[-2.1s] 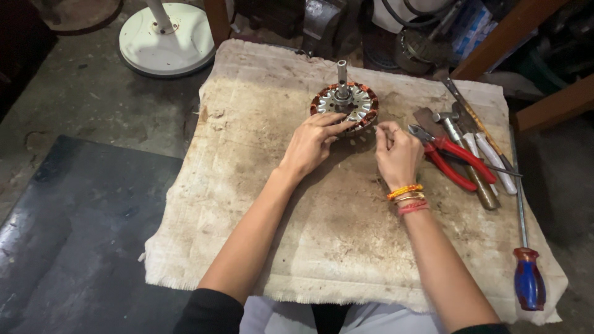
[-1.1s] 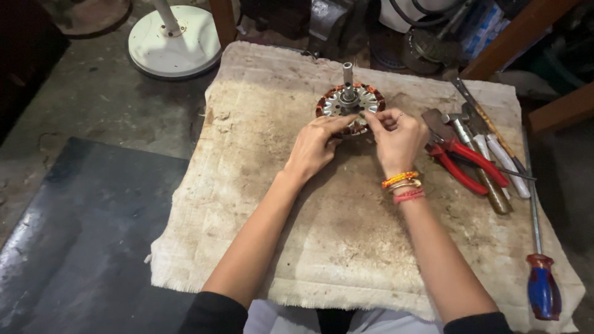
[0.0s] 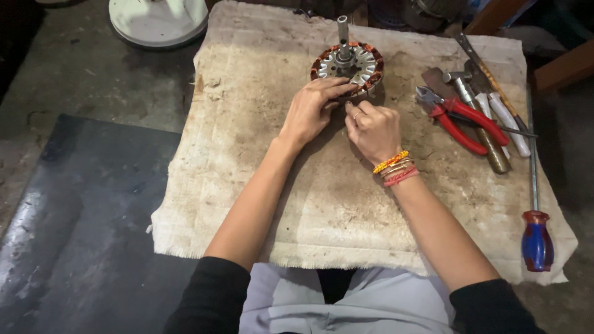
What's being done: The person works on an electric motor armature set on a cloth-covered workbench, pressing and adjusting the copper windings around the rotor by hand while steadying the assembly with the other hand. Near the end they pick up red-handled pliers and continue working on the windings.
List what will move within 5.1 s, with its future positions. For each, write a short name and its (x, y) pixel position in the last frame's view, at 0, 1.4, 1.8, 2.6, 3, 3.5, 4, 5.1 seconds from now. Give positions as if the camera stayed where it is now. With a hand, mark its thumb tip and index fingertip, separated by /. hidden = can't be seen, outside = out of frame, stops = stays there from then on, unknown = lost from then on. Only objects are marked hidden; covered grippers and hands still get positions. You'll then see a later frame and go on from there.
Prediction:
thin copper wire strand: (348, 102) (362, 89) (355, 97) (345, 98) (348, 105) (367, 101) (384, 97) (354, 103)
left hand: (330, 106)/(352, 84) (331, 105)/(352, 82) (338, 108)/(346, 82) (329, 112)/(353, 82) (333, 108)/(353, 82) (331, 105)/(352, 83) (331, 105)/(353, 83) (328, 108)/(341, 57)
right hand: (349, 116)/(347, 108) (369, 93)/(361, 83) (357, 102)/(355, 83) (345, 105)/(345, 97) (350, 109)/(351, 104) (371, 105)/(373, 98) (403, 94)/(392, 96) (358, 107)/(353, 78)

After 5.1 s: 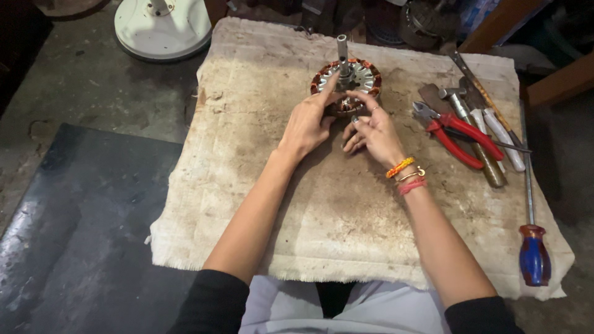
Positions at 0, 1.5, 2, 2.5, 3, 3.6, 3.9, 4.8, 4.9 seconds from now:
thin copper wire strand: (353, 116) (351, 121) (381, 111) (377, 102) (360, 111) (350, 111) (348, 113) (369, 116) (368, 115)
left hand: (327, 120)/(340, 72) (328, 117)/(349, 96) (330, 115)/(350, 95) (335, 116)/(350, 97) (341, 126)/(351, 78) (328, 119)/(351, 94) (326, 122)/(349, 97) (332, 119)/(350, 98) (332, 120)/(351, 98)
right hand: (357, 120)/(352, 91) (353, 127)/(352, 120) (388, 108)/(387, 107) (388, 105)/(377, 98) (359, 119)/(360, 88) (351, 119)/(350, 103) (351, 123)/(348, 113) (381, 118)/(373, 119) (379, 118)/(371, 118)

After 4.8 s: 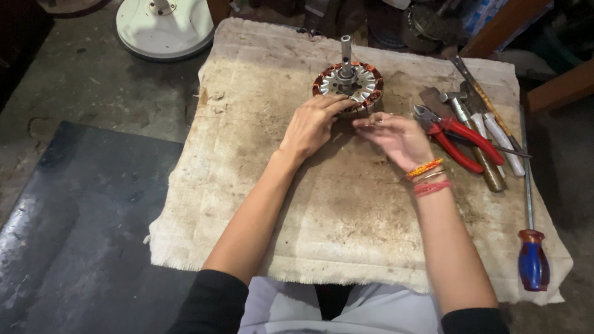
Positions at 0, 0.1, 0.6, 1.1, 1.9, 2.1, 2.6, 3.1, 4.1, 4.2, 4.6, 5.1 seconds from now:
thin copper wire strand: (369, 119) (368, 117) (372, 118) (376, 109) (365, 119) (362, 128) (373, 123) (364, 123) (370, 104) (367, 103) (358, 95) (343, 127)
right hand: (381, 121)/(374, 122) (380, 121)/(372, 121) (377, 124)/(377, 121) (379, 111)/(382, 111) (371, 121)/(375, 115) (369, 131)/(368, 128) (390, 132)/(383, 138) (373, 131)/(371, 123) (375, 106)/(376, 103) (372, 104)/(374, 103) (361, 97)/(364, 93) (345, 131)/(348, 117)

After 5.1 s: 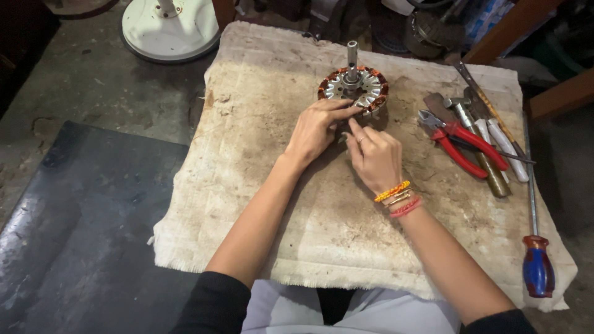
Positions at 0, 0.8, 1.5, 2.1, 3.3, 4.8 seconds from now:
thin copper wire strand: (346, 131) (357, 125) (384, 113) (363, 115) (352, 120) (378, 118)
left hand: (330, 126)/(356, 106) (334, 123)/(355, 105) (336, 125)/(356, 104) (332, 124)/(352, 87) (328, 126)/(355, 103) (335, 124)/(357, 104)
right hand: (348, 135)/(351, 121) (359, 126)/(359, 130) (391, 110)/(384, 115) (364, 119)/(357, 105) (353, 132)/(350, 121) (387, 125)/(392, 124)

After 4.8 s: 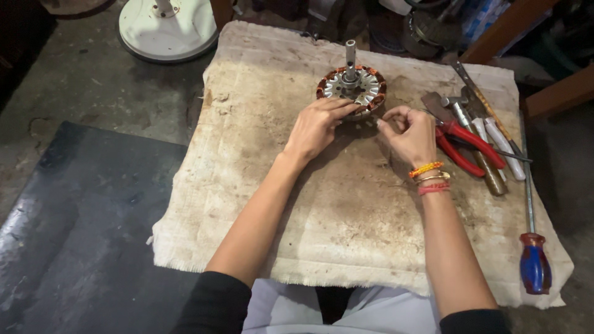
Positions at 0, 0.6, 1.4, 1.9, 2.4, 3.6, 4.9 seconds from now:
thin copper wire strand: (376, 118) (397, 111) (386, 105) (369, 98) (362, 92) (354, 126) (378, 117)
right hand: (385, 125)/(390, 123) (408, 111)/(401, 112) (393, 106)/(396, 103) (373, 98)/(377, 96) (365, 92)/(368, 89) (362, 137)/(354, 126) (382, 118)/(385, 120)

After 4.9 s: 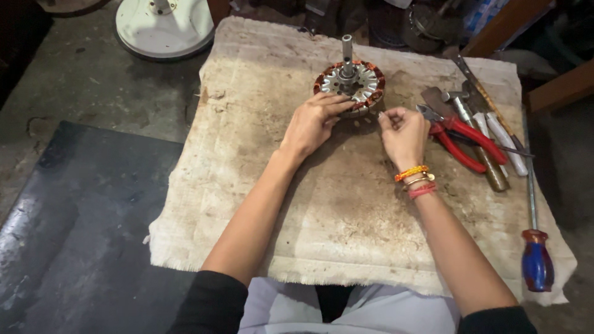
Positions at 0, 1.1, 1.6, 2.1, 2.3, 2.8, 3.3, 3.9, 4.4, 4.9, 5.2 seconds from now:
thin copper wire strand: (378, 113) (358, 117) (349, 121) (367, 124) (359, 130) (372, 123) (381, 115) (390, 115) (366, 118) (377, 104) (367, 102)
left hand: (332, 122)/(351, 103) (331, 122)/(353, 82) (329, 124)/(353, 100) stops
right hand: (382, 114)/(386, 116) (360, 122)/(356, 99) (351, 132)/(347, 122) (372, 125)/(374, 121) (377, 122)/(368, 121) (381, 124)/(376, 129) (390, 118)/(371, 107) (396, 121)/(392, 114) (369, 121)/(370, 116) (380, 105)/(382, 101) (372, 102)/(373, 98)

